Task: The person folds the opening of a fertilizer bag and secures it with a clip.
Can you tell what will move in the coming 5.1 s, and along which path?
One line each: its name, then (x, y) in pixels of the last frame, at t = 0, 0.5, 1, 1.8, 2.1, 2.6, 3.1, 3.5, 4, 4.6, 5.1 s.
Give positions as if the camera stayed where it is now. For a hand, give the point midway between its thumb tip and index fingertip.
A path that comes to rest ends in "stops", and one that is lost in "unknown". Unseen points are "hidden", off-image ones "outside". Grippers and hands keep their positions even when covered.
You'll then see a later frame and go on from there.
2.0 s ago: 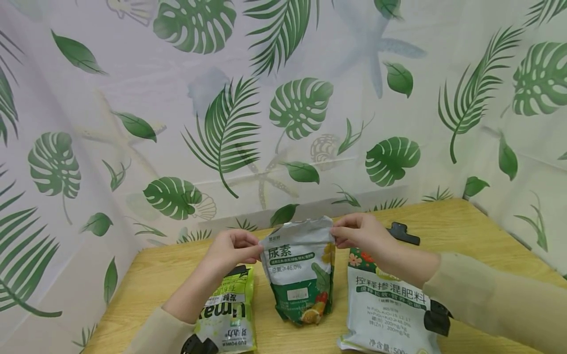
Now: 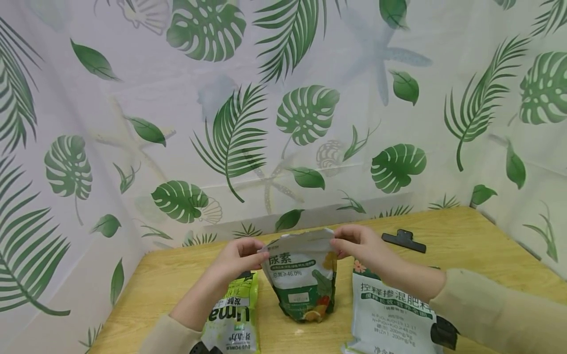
right hand: (335, 237) (334, 237) (332, 234) (331, 234) (332, 235) (331, 235) (328, 231) (329, 237) (330, 239) (331, 241) (331, 248)

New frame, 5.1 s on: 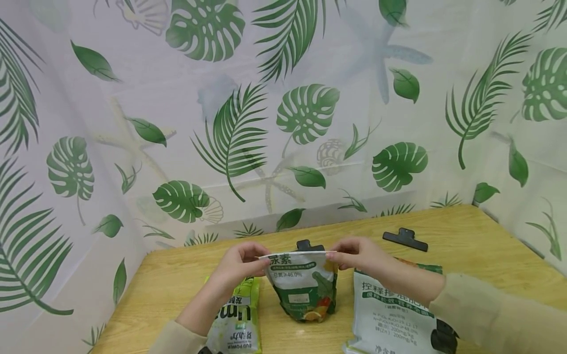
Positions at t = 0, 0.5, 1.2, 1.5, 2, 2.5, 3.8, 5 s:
right hand: (332, 248) (331, 252) (333, 252) (334, 244) (334, 235) (333, 229) (331, 228) (323, 232)

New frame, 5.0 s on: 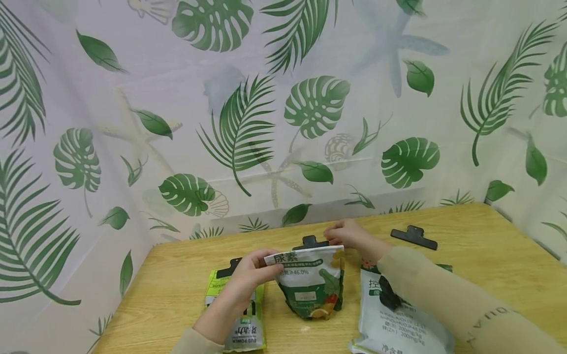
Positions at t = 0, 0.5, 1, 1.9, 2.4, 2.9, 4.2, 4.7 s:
right hand: (329, 229) (326, 229) (324, 232) (328, 238) (333, 240) (334, 241) (335, 239) (330, 242)

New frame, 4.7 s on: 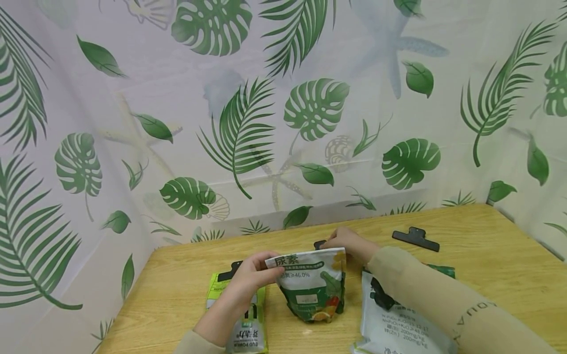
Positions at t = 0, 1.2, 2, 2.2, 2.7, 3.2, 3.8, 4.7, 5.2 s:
black bag clip: (320, 246) hidden (330, 245) (330, 245) (333, 241) (331, 241) (327, 241) (320, 243) (319, 243)
right hand: (331, 244) (330, 243) (330, 232) (331, 230) (332, 225) (330, 225) (326, 225) (320, 226) (319, 228)

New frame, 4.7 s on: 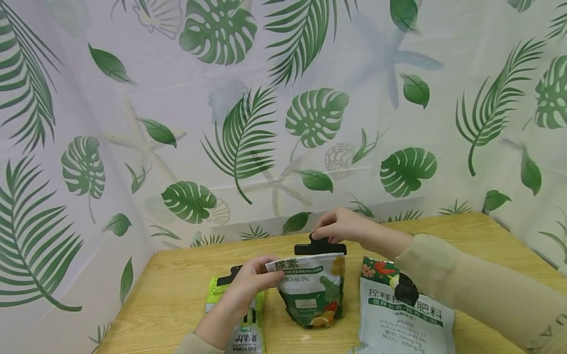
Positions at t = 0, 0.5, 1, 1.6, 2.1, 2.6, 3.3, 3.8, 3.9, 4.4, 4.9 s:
black bag clip: (320, 247) (319, 247) (317, 248) (316, 246) (314, 248) (315, 249) (310, 251) (309, 251) (309, 251) (307, 253) (306, 257)
right hand: (319, 231) (318, 232) (317, 236) (315, 233) (313, 239) (314, 238) (310, 240) (308, 240) (307, 240) (305, 244) (305, 248)

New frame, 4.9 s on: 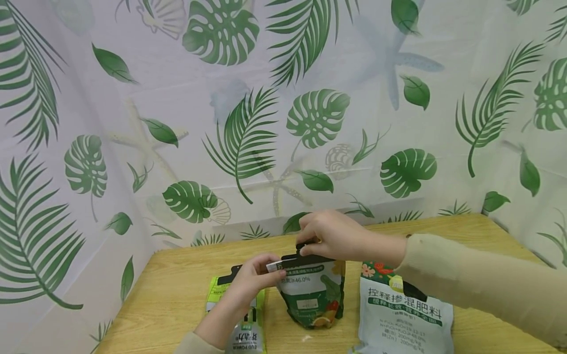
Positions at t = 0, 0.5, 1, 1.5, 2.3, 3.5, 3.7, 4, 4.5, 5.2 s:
right hand: (306, 247) (307, 245) (307, 248) (307, 246) (313, 247) (326, 251) (328, 252) (330, 253) (334, 256) (341, 265)

